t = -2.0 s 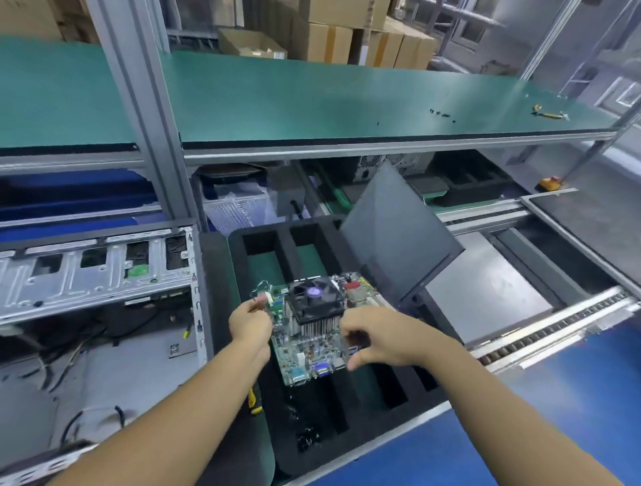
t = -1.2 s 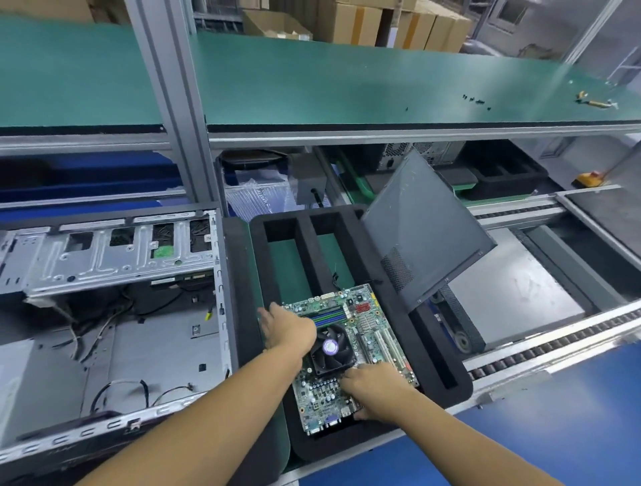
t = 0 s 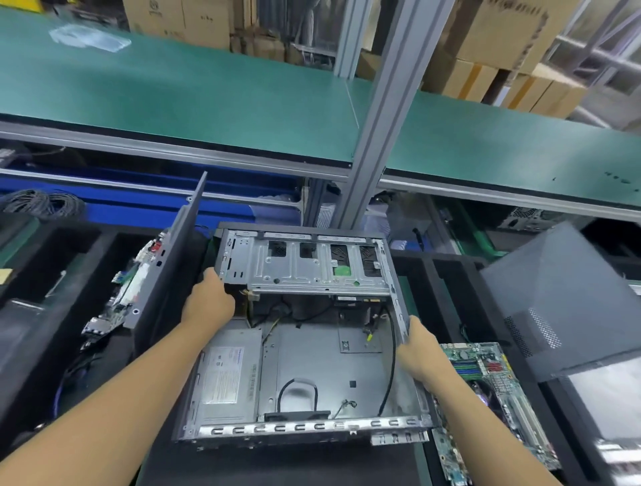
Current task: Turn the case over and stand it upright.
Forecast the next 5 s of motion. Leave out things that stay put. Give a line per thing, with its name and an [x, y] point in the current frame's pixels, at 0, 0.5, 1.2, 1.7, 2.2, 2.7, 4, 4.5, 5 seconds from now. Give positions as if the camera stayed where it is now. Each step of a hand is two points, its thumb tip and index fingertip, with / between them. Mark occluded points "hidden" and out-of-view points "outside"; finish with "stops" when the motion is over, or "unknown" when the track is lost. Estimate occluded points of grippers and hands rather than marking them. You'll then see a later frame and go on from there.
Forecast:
open gray computer case: [306, 339] [327, 313] [331, 263] [334, 245] [347, 240] [336, 242] [339, 200] [327, 224] [314, 235]
left hand: [218, 299]/[216, 282] [231, 315]/[224, 300] [290, 346]/[281, 338] [322, 336]/[324, 341] [382, 226]/[390, 165] [367, 220]/[407, 178] [255, 161]/[267, 95] [228, 240]/[210, 202] [222, 264]/[222, 252]
right hand: [409, 348]/[401, 339] [423, 262]/[414, 248] [412, 194]/[377, 174] [420, 204]/[385, 182] [436, 263]/[458, 230] [400, 292]/[396, 276] [425, 161]/[420, 112] [347, 182]/[323, 146] [329, 215]/[312, 184]

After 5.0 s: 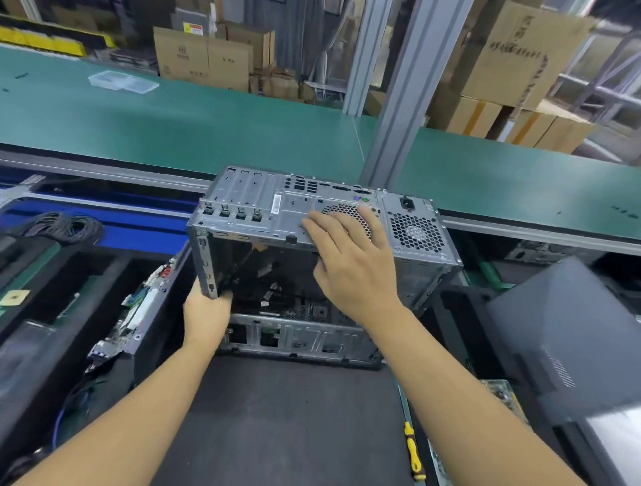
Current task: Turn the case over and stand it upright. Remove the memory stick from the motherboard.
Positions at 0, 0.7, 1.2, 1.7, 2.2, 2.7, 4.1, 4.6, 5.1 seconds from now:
green motherboard with CPU fan: [503, 403] [503, 403] [503, 403] [503, 403] outside outside [283, 464] [289, 453] [286, 447]
open gray computer case: [316, 266] [320, 267] [316, 251] [256, 229] stops
left hand: [227, 291]/[227, 280] [238, 307]/[227, 306] [248, 290]/[230, 291] [329, 381]/[323, 376] [403, 426]/[402, 423] [371, 412]/[373, 408] [235, 386]/[233, 389] [235, 389]/[226, 403] [232, 385]/[222, 400]
right hand: [330, 248]/[313, 219] [346, 359]/[327, 331] [349, 328]/[332, 304] [415, 394]/[421, 375] [462, 444]/[505, 439] [460, 432]/[499, 425] [313, 389]/[322, 411] [312, 389]/[316, 403] [315, 395]/[316, 397]

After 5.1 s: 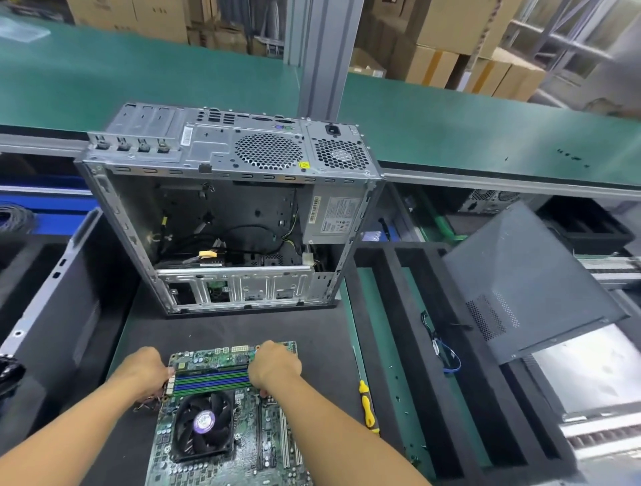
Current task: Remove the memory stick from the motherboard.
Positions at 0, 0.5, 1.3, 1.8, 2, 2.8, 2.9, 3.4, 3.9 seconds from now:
green motherboard with CPU fan: [230, 423] [191, 434] outside stops
green memory stick: [211, 371] [211, 371] [211, 371] [211, 371] [211, 371] [211, 371] [211, 371] outside outside
left hand: [171, 368]/[159, 386] [126, 376]/[119, 392] outside outside outside outside outside outside outside
right hand: [263, 367]/[266, 368] [231, 371]/[234, 372] [115, 382]/[116, 406] outside outside outside outside [15, 405]/[26, 378] [12, 396]/[21, 377]

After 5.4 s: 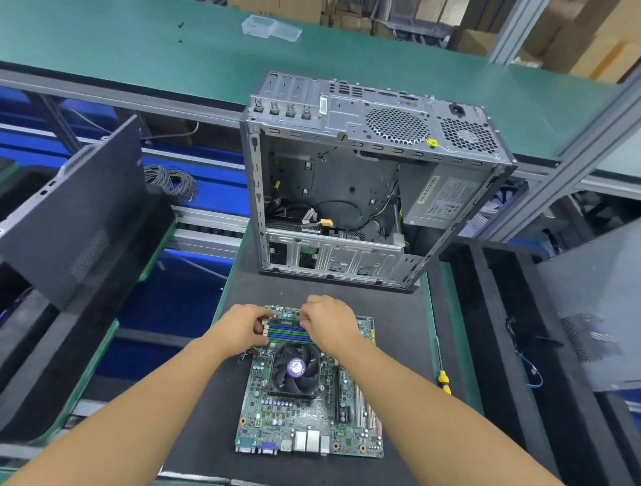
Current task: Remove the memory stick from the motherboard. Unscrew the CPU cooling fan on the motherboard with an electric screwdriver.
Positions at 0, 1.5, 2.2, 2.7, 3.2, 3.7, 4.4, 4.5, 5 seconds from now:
green memory stick: [285, 323] [448, 365] [447, 337] stops
left hand: [267, 342]/[273, 313] [442, 351]/[440, 342] [420, 332]/[429, 329] [420, 331]/[430, 329] [355, 323]/[368, 319] [268, 345]/[284, 345] [267, 350]/[270, 357] stops
right hand: [304, 314]/[303, 317] [468, 362]/[461, 362] [459, 333]/[457, 328] [465, 325]/[460, 325] [381, 321]/[373, 324] [335, 348]/[327, 356] [347, 360]/[345, 368] [350, 362]/[346, 364] [337, 361]/[330, 367]

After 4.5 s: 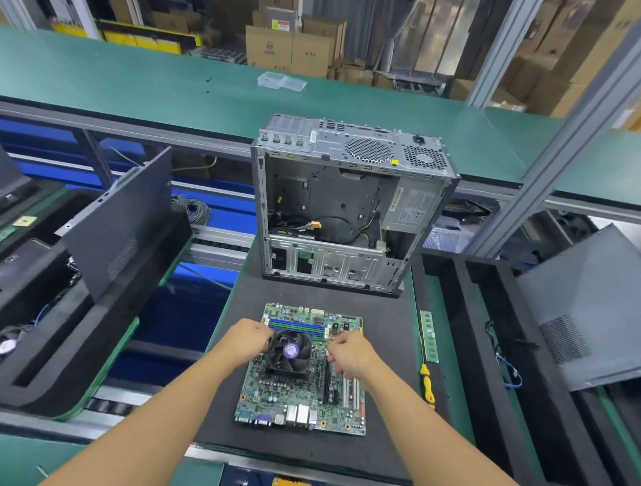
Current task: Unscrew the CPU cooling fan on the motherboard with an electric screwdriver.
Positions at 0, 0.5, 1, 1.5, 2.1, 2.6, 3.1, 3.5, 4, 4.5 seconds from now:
green motherboard with CPU fan: [304, 367] [304, 367] [304, 367] [304, 367] [304, 367] [304, 367] [328, 365] [327, 364] [327, 363] [331, 368]
left hand: [265, 335]/[267, 340] [267, 336]/[268, 343] [283, 381]/[290, 321] [290, 378]/[298, 334] [300, 376]/[306, 328] [313, 378]/[316, 321] [278, 330]/[286, 333] [279, 320]/[278, 314] [279, 326]/[284, 324] [240, 334]/[252, 324]
right hand: [336, 346]/[332, 347] [325, 345]/[319, 350] [308, 369]/[316, 337] [302, 381]/[313, 332] [317, 377]/[321, 331] [333, 373]/[340, 331] [383, 365]/[382, 359] [377, 361]/[374, 352] [356, 345]/[344, 341] [306, 317]/[295, 317]

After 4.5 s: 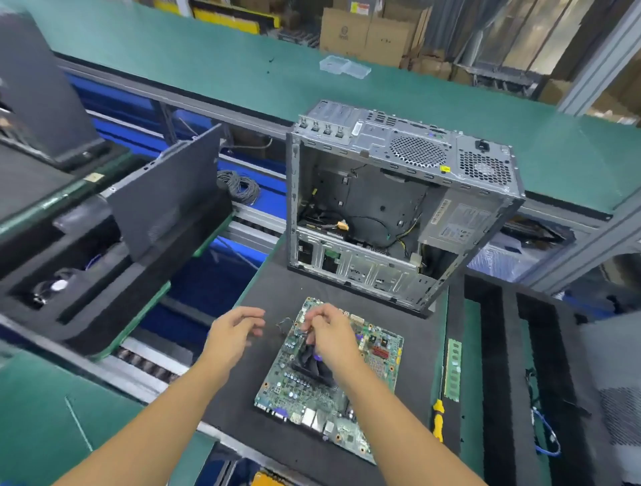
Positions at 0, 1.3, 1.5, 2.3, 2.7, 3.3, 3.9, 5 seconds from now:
blue corded electric screwdriver: hidden outside [21, 467] [285, 339] [374, 318] [374, 325] [368, 326] [353, 329]
left hand: [250, 323]/[263, 315] outside [32, 469]/outside [242, 275]/[239, 291] [403, 388]/[396, 389] [333, 392]/[342, 342] [334, 392]/[338, 346] [335, 390]/[336, 341]
right hand: [318, 321]/[305, 319] [109, 432]/[90, 438] [94, 429]/[77, 431] [265, 340]/[280, 342] [361, 296]/[368, 317] [379, 294]/[366, 309] [374, 302]/[359, 313] [353, 311]/[344, 325]

